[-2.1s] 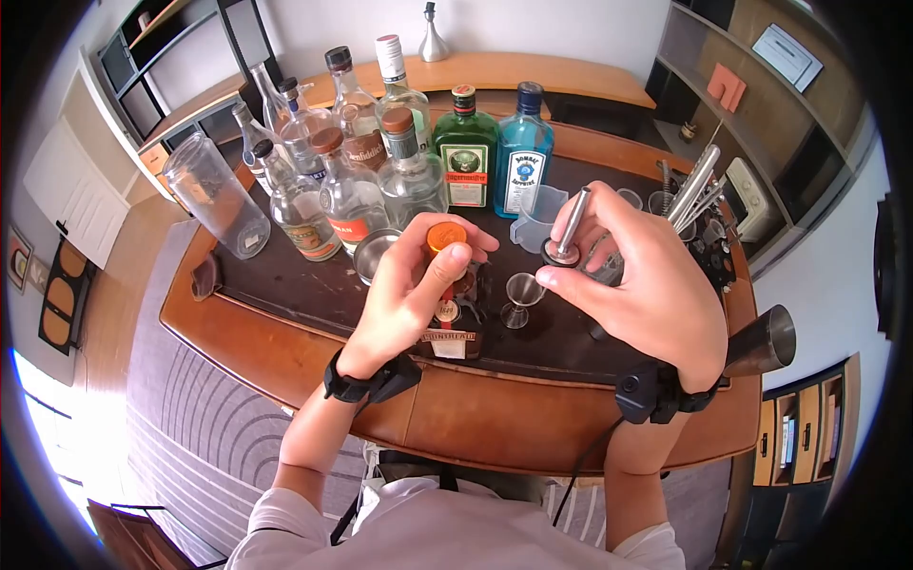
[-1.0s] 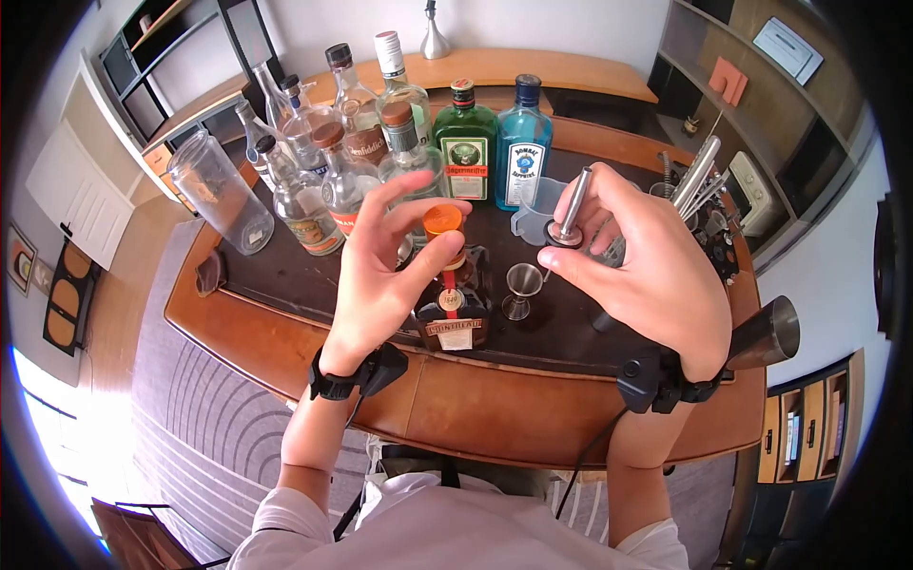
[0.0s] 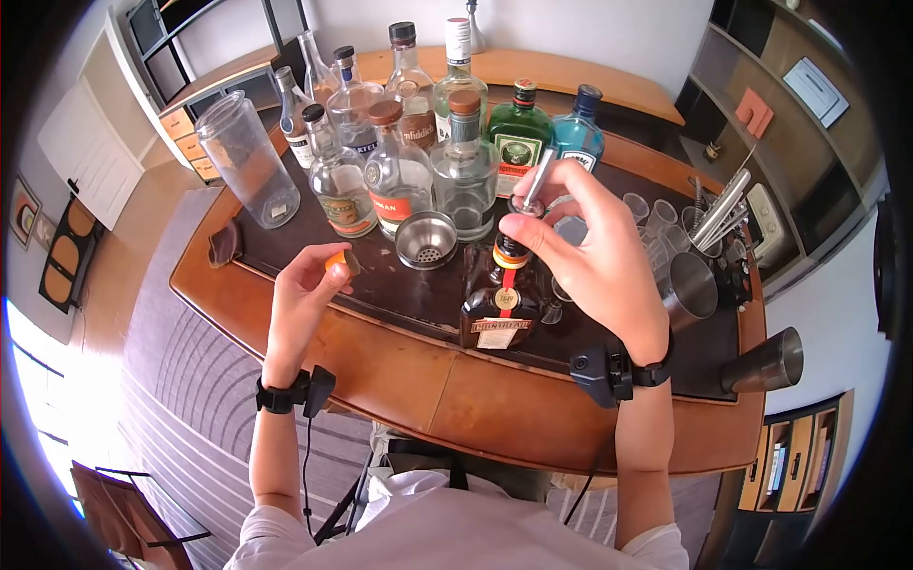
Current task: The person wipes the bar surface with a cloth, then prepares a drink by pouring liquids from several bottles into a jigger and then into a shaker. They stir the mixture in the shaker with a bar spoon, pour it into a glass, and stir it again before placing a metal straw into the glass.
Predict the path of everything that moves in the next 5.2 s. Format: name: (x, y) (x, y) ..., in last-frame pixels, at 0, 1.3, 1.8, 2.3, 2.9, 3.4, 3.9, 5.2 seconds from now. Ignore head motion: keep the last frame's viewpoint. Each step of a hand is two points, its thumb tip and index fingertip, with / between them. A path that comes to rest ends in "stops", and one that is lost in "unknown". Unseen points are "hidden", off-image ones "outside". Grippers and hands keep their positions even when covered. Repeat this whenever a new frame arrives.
square brown Cointreau bottle: (504, 299) (504, 299) (504, 299) (504, 299) (515, 308) (497, 314) (493, 321) (496, 310)
metal pour spout: (529, 199) (522, 217) (521, 216) (521, 216) (524, 217) (504, 244) (501, 249) (506, 230)
left hand: (347, 266)/(346, 248) (357, 269)/(344, 244) (380, 276)/(352, 234) (539, 318)/(482, 229) (539, 262)/(531, 242) (535, 284)/(477, 258) (524, 291)/(498, 272) (529, 334)/(465, 260)
right hand: (504, 222)/(530, 195) (512, 227)/(534, 219) (621, 222)/(620, 235) (580, 301)/(598, 333) (576, 317)/(593, 344) unknown

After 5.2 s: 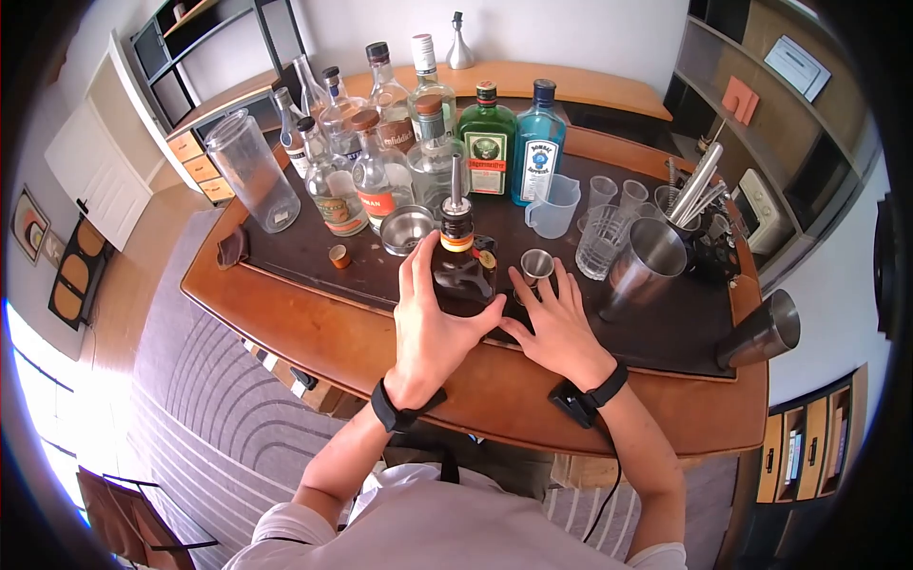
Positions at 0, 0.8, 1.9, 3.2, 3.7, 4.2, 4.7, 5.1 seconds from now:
square brown Cointreau bottle: (462, 279) (427, 289) (392, 281) (391, 246) (400, 242) (399, 242) (395, 238) (396, 233)
metal pour spout: (456, 199) (481, 266) (365, 208) (504, 274) (504, 271) stops
left hand: (496, 302)/(430, 233) (435, 323)/(432, 250) (424, 305)/(361, 249) (385, 297)/(439, 253) (384, 283)/(448, 248) (384, 277)/(451, 247) (379, 273)/(451, 244) (376, 266)/(454, 238)

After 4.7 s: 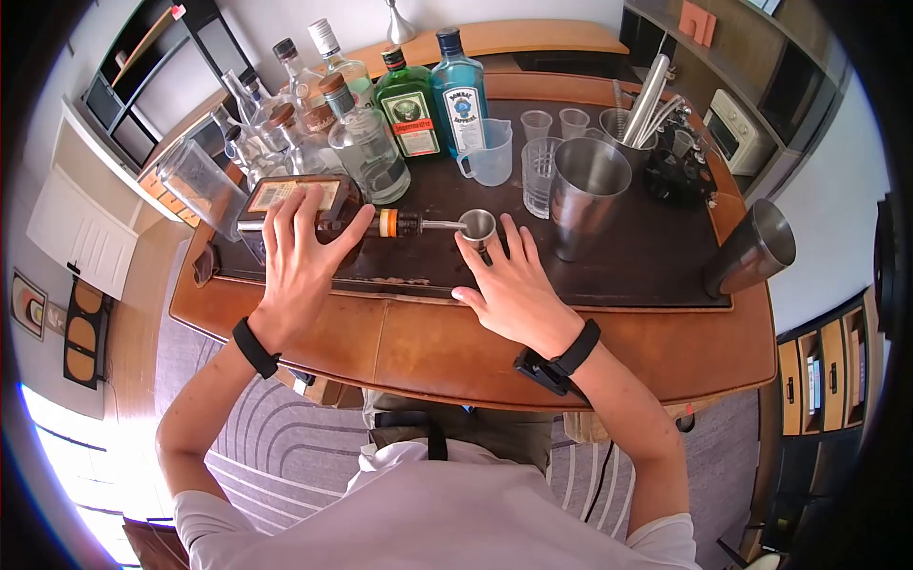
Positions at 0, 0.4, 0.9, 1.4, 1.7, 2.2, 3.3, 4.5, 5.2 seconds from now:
square brown Cointreau bottle: (307, 215) (305, 210) (304, 211) (300, 208) (301, 210) (310, 225) (335, 252) (355, 255) (351, 260)
metal pour spout: (429, 224) (430, 221) (429, 220) (426, 219) (426, 220) (431, 226) (285, 169) (307, 195) (296, 203)
steel jigger: (476, 231) (477, 230) (478, 229) (479, 229) (478, 230) hidden (486, 226) (496, 172) (537, 154)
left hand: (311, 253)/(366, 209) (305, 247)/(366, 203) (305, 247)/(365, 203) (302, 247)/(362, 202) (304, 246)/(362, 203) (312, 264)/(367, 211) (363, 265)/(297, 216) (387, 276)/(317, 225) (385, 278)/(316, 228)

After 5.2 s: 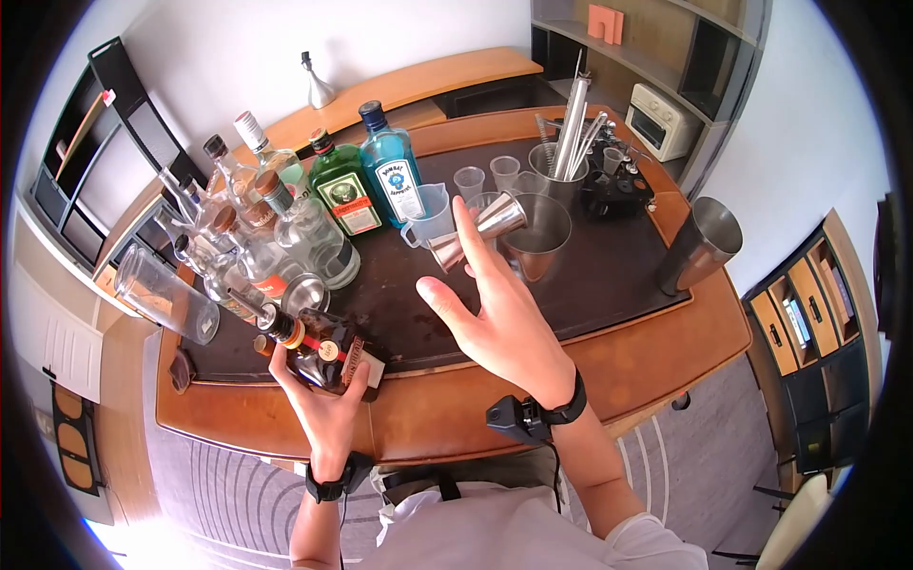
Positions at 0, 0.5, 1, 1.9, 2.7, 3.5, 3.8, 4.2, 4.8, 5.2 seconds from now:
square brown Cointreau bottle: (327, 358) (334, 360) (333, 360) (328, 355) (296, 352) (275, 336) (274, 334) (274, 331) (268, 331) (265, 326)
metal pour spout: (261, 313) (257, 321) (252, 337) (264, 321) (362, 315) (379, 311) stops
steel jigger: (479, 234) (482, 222) (475, 225) (420, 285) (429, 309) stops
left hand: (362, 367)/(286, 334) (360, 372)/(284, 335) (361, 375)/(279, 345) (361, 369)/(286, 337) (314, 382)/(302, 328) (283, 373)/(319, 314) (275, 365)/(319, 311) (279, 365)/(321, 310) (267, 360)/(320, 307) (264, 358)/(320, 301)
right hand: (424, 288)/(465, 205) (431, 292)/(488, 189) (431, 297)/(466, 187) (416, 350)/(397, 288) (421, 364)/(415, 312) stops

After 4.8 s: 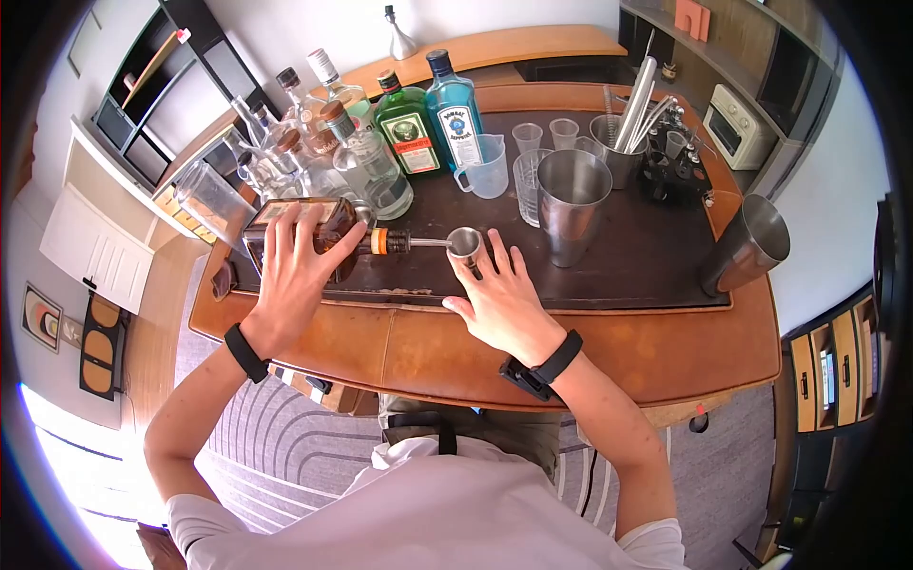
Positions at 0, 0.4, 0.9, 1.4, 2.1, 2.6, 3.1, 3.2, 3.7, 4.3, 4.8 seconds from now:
square brown Cointreau bottle: (307, 238) (305, 233) (307, 234) (301, 235) (312, 243) (324, 259) (343, 279) (348, 283) (369, 273) stops
metal pour spout: (418, 242) (418, 238) (419, 240) (414, 239) (420, 241) (424, 237) (301, 193) (288, 212) (324, 219) (328, 225) (331, 229)
steel jigger: (465, 249) (465, 249) (464, 250) (465, 249) (464, 250) (464, 250) (469, 249) (471, 246) (477, 239) (483, 207) (503, 181)
left hand: (301, 267)/(359, 223) (298, 263)/(359, 216) (301, 260)/(360, 217) (297, 262)/(355, 218) (310, 276)/(361, 225) (334, 291)/(364, 234) (367, 292)/(302, 238) (374, 294)/(303, 252) (399, 290)/(331, 251) stops
right hand: (450, 302)/(456, 251) (449, 302)/(456, 251) (449, 302)/(456, 251) (451, 300)/(454, 249) (450, 302)/(457, 251) (450, 302)/(456, 250) (453, 301)/(459, 248) (454, 299)/(458, 247) (459, 291)/(459, 237) (452, 269)/(457, 203) (453, 225)/(487, 155)

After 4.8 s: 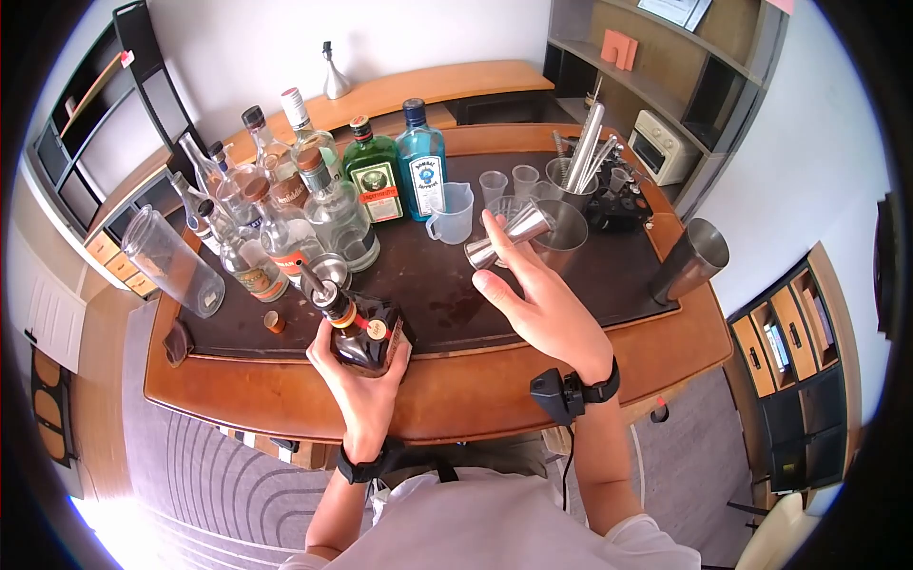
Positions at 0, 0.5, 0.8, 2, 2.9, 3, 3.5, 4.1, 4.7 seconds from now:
steel jigger: (509, 237) (514, 220) (528, 208) (459, 285) (440, 280) (438, 279) (419, 274) hidden hidden
right hand: (477, 281)/(492, 213) (477, 257)/(510, 189) (483, 240)/(542, 179) (445, 338)/(437, 288) (315, 319)/(333, 283) (313, 314)/(332, 283) (322, 312)/(327, 277) (332, 327)/(333, 298) (325, 319)/(322, 297)

